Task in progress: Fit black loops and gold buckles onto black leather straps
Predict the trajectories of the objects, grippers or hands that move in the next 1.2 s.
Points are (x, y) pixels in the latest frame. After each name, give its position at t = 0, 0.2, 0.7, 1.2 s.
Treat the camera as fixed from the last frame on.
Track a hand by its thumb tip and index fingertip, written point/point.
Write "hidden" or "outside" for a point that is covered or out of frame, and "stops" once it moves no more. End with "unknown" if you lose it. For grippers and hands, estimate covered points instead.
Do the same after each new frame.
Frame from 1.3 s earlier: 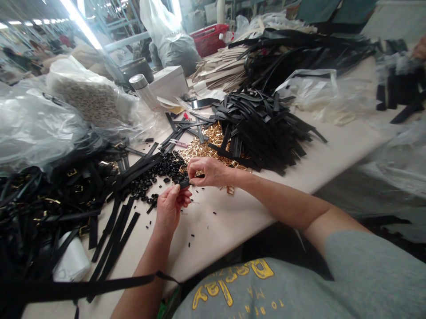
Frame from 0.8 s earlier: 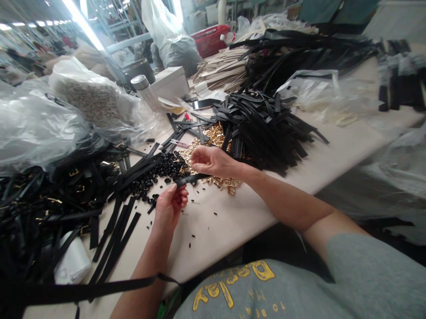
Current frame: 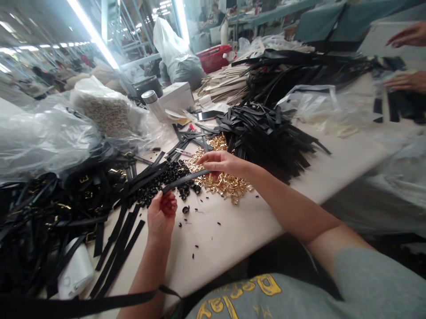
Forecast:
black leather strap: (186, 179) (193, 169) (216, 191) (213, 199)
left hand: (163, 191)/(168, 192) (173, 194)/(175, 196) (182, 197)/(192, 207) (182, 193)/(183, 200)
right hand: (201, 167)/(198, 166) (205, 153)/(204, 153) (191, 181)/(195, 190) (189, 193)/(193, 202)

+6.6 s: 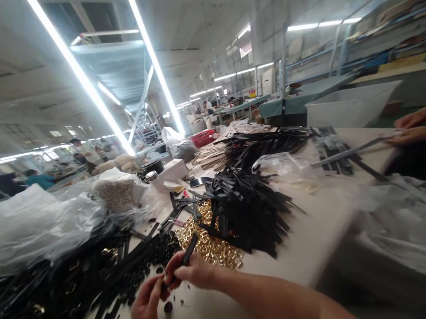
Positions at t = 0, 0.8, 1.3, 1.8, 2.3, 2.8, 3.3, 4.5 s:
black leather strap: (186, 256) (169, 270) (174, 275) (174, 272) (175, 278) (174, 282) (174, 270) (180, 268)
left hand: (162, 280)/(162, 278) (166, 281)/(166, 276) (162, 281)/(161, 277) (157, 279)/(156, 272) (164, 279)/(162, 266) (163, 281)/(161, 264) (156, 294)/(155, 290) (166, 281)/(163, 274)
right hand: (175, 276)/(168, 272) (169, 279)/(160, 262) (169, 285)/(168, 275) (174, 282)/(172, 270) (170, 288)/(168, 281) (168, 289)/(169, 279) (174, 271)/(179, 271) (174, 275)/(176, 273)

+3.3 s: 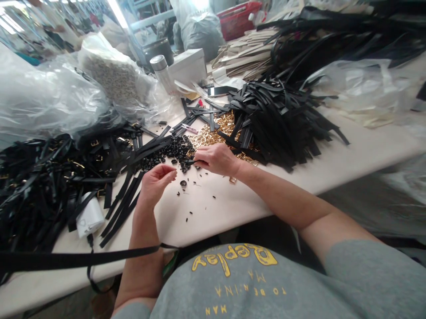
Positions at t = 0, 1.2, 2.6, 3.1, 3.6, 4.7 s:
left hand: (179, 173)/(176, 171) (188, 167)/(184, 162) unknown

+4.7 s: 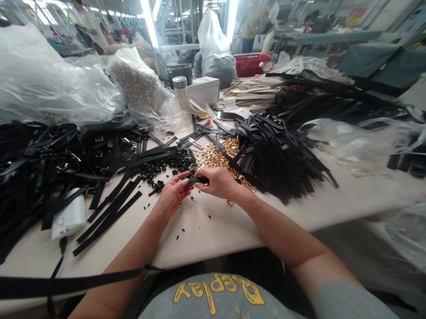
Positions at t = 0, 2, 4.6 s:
right hand: (198, 183)/(197, 179) (195, 192)/(199, 190) (194, 184)/(199, 181)

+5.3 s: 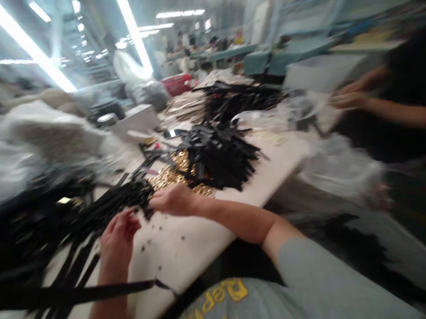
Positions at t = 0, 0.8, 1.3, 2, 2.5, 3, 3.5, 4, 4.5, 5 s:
black leather strap: (150, 209) (160, 196) (162, 192) (162, 189) (165, 186) (165, 187) (163, 189) (160, 191) (162, 188) (166, 179)
left hand: (119, 213)/(124, 214) (108, 226)/(112, 225) (120, 193)/(121, 191) (140, 182)/(140, 184) (140, 210)/(137, 211) (149, 207)/(151, 205) (149, 205)/(154, 202) (140, 212)/(134, 208) (132, 215)/(127, 211) (162, 214)/(163, 212)
right hand: (156, 208)/(161, 210) (164, 195)/(168, 196) (165, 192)/(168, 193) (169, 188)/(168, 191) (168, 186)/(169, 188) (169, 187)/(170, 189) (168, 189)/(168, 190) (163, 193)/(165, 192) (165, 189)/(167, 188) (168, 181)/(168, 180)

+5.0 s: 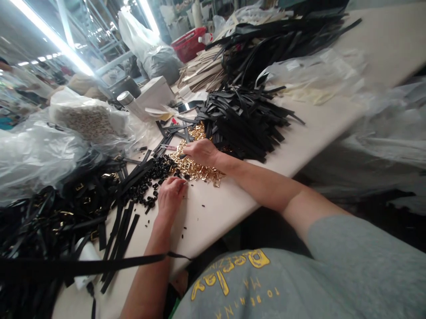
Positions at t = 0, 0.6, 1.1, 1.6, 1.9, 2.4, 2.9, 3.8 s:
black leather strap: (184, 153) (180, 154) (180, 157) (180, 160) (179, 162) (177, 178) (175, 184) (177, 178)
gold buckle: hidden (191, 185) (184, 186) (178, 188) (174, 190) (164, 187) (164, 184) (167, 181)
left hand: (184, 186)/(184, 184) (201, 182)/(201, 179) unknown

